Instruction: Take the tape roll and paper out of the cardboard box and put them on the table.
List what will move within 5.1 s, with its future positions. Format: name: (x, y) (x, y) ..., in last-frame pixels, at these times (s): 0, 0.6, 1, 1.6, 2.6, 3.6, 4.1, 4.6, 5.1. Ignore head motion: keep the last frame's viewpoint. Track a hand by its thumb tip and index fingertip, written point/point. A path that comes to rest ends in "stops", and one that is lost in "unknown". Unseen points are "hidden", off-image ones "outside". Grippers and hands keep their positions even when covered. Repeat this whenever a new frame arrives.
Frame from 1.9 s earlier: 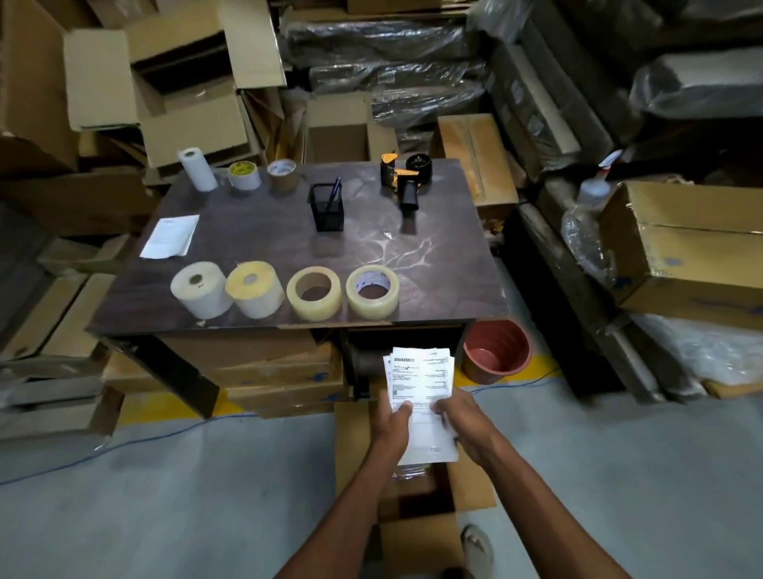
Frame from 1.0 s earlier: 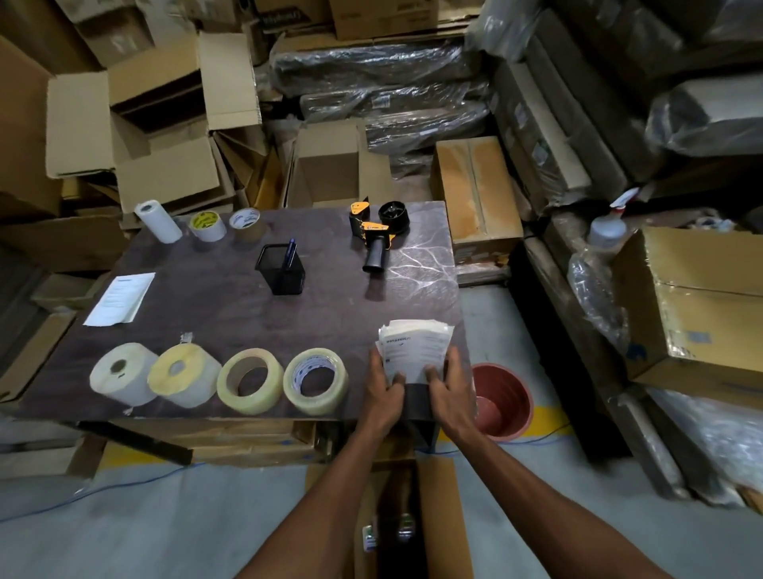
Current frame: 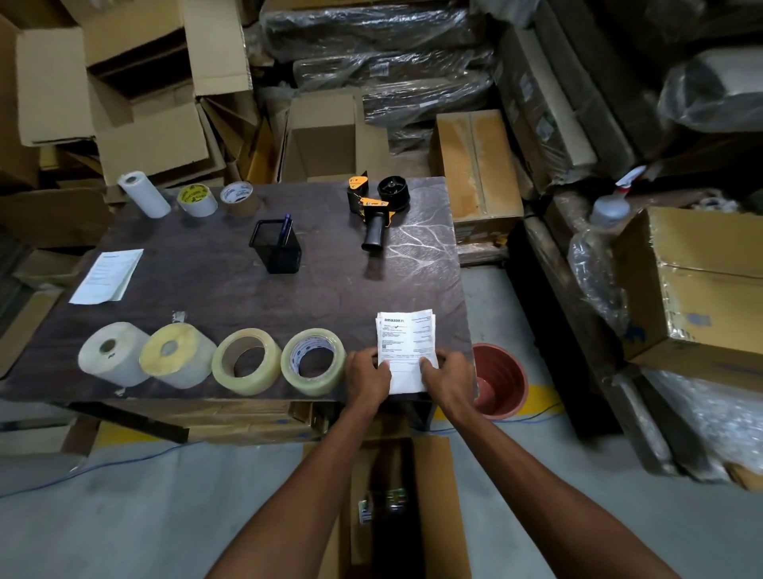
colored pen package: hidden (410, 400) hidden hidden hidden hidden (387, 511) (367, 499) (359, 523)
colored pen package with yellow header: hidden (401, 354) hidden hidden hidden hidden (373, 480) (383, 478) (396, 517)
left hand: (385, 365)/(386, 356) (379, 376)/(385, 365) (363, 446)/(379, 439) outside (372, 521)/(362, 504) (375, 517)/(364, 499) (380, 515)/(375, 505) (372, 508)/(368, 506) (361, 539)/(360, 533)
right hand: (429, 358)/(430, 354) (429, 363)/(432, 373) (449, 414)/(441, 420) outside (384, 515)/(387, 504) (386, 495)/(389, 485) (383, 476)/(386, 472) (387, 478)/(389, 472) (400, 520)/(406, 507)

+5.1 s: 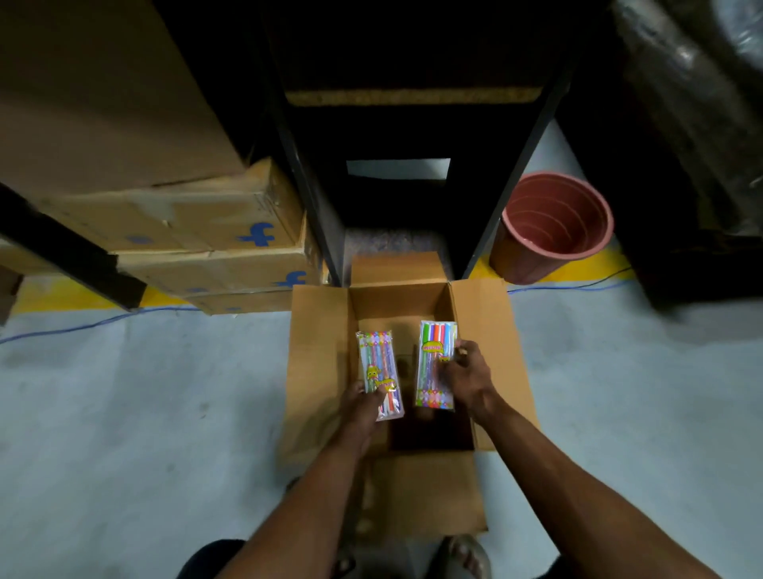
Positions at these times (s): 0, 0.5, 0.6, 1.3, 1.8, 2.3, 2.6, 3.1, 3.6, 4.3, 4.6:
colored pen package: (380, 375) (304, 358) (262, 332) outside outside outside outside outside outside outside outside
colored pen package with yellow header: (436, 364) (451, 351) (444, 318) outside outside outside outside outside outside outside outside
left hand: (384, 394)/(382, 388) (273, 410)/(269, 380) (192, 395)/(204, 357) outside outside outside outside outside outside outside outside
right hand: (444, 367)/(451, 352) (492, 332)/(481, 291) (505, 287)/(486, 248) outside unknown

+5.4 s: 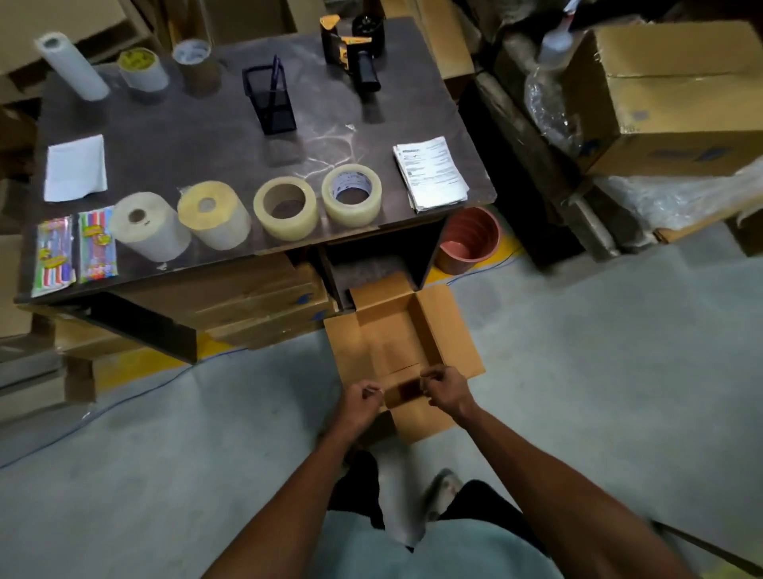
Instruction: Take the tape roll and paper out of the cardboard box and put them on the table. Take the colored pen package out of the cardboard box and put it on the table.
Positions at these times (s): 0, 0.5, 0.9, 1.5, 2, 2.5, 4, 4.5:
left hand: (380, 396)/(387, 394) (419, 433)/(424, 434) (411, 430)/(408, 425) (404, 409)/(400, 415) (381, 386)/(384, 399) (393, 391)/(381, 379) (362, 323)/(352, 310) (359, 325)/(359, 310)
right hand: (426, 385)/(420, 381) (471, 400)/(464, 400) (458, 403)/(455, 399) (451, 394)/(451, 394) (451, 367)/(451, 377) (434, 374)/(432, 360) (398, 305)/(407, 286) (418, 293)/(407, 292)

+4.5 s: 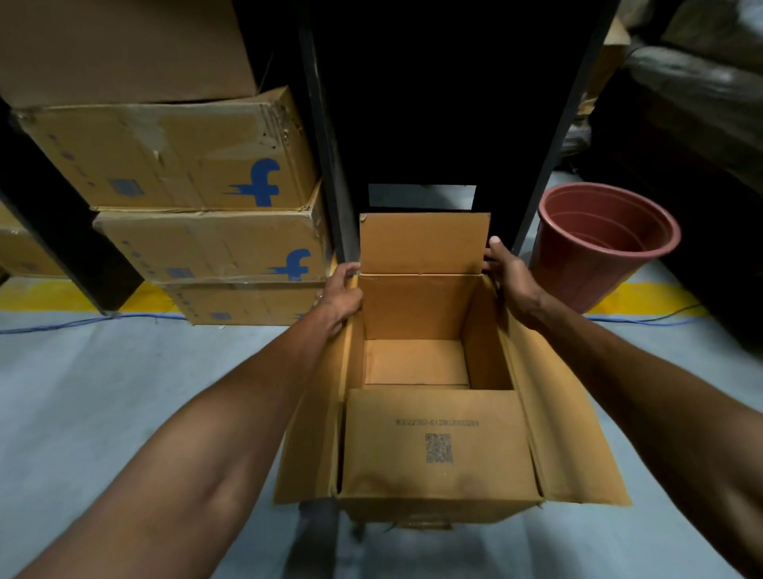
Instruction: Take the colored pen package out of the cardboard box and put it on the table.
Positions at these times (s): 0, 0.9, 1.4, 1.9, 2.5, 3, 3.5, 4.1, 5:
brown cardboard box with QR codes: (429, 388) (428, 390) (448, 391) (447, 398) (432, 400) (427, 398) (421, 393) (428, 285) (422, 259)
left hand: (357, 300)/(366, 267) (292, 305)/(296, 284) (409, 333)/(394, 306) (403, 382)/(395, 345) (399, 386)/(392, 349) (395, 389)/(354, 352) (398, 423)/(342, 376) (404, 312)/(348, 258) (419, 282)/(394, 236)
right hand: (492, 240)/(468, 256) (471, 325)/(470, 307) (507, 339)/(506, 323) (570, 335)/(586, 326) (489, 347)/(472, 320) (451, 404)/(505, 368) (446, 432)/(502, 390) (448, 305)/(514, 276) (431, 279)/(460, 245)

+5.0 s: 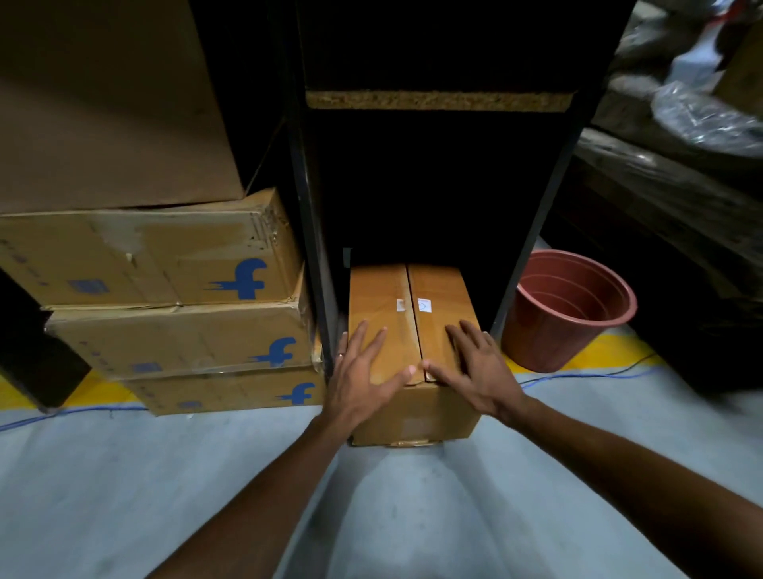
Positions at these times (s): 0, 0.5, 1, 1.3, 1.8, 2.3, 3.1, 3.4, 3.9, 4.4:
brown cardboard box with QR codes: (412, 346) (413, 339) (412, 322) (413, 319) (413, 318) (413, 315) (417, 295) stops
left hand: (416, 378)/(384, 326) (412, 364)/(406, 325) (394, 348)/(410, 304) (397, 360)/(410, 303) (397, 361)/(407, 300) (393, 368)/(402, 311) (365, 266)/(374, 250) unknown
right hand: (427, 373)/(449, 329) (430, 372)/(429, 339) (433, 342)/(425, 312) (435, 333)/(424, 302) (431, 331)/(424, 295) (431, 356)/(429, 301) (470, 254)/(435, 222) unknown

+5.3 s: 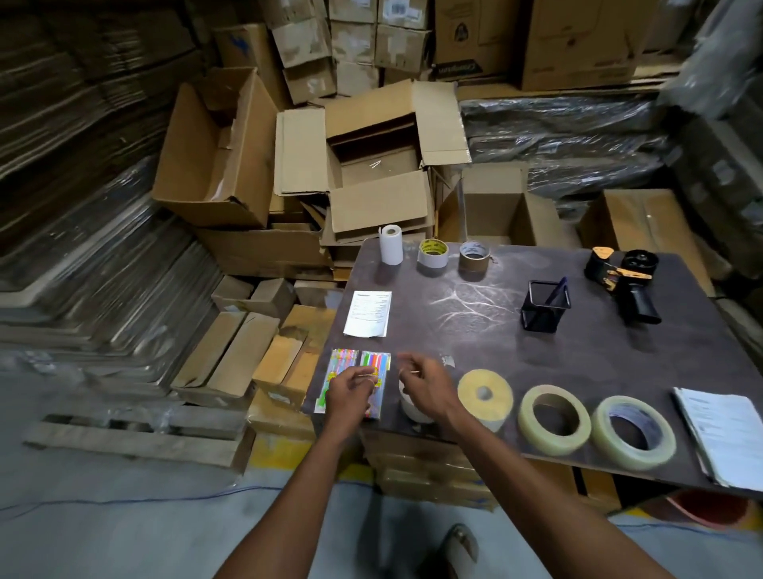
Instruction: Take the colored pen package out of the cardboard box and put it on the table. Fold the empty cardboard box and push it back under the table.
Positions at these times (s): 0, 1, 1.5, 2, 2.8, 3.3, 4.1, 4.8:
colored pen package with yellow header: (374, 382) (374, 382) (369, 385) (366, 379) (377, 316) (387, 306) (398, 305) (398, 304)
left hand: (372, 383)/(375, 375) (342, 347)/(345, 343) (342, 350)/(346, 346) (349, 350)/(355, 344) (375, 312)/(382, 312) (386, 295)/(391, 301) (401, 295)/(402, 299) (406, 300)/(405, 301)
right hand: (405, 372)/(395, 363) (368, 345)/(369, 340) (364, 373)/(371, 349) (377, 358)/(381, 343) (394, 305)/(394, 310) (397, 330)/(400, 307) (409, 330)/(416, 330) (426, 321)/(423, 328)

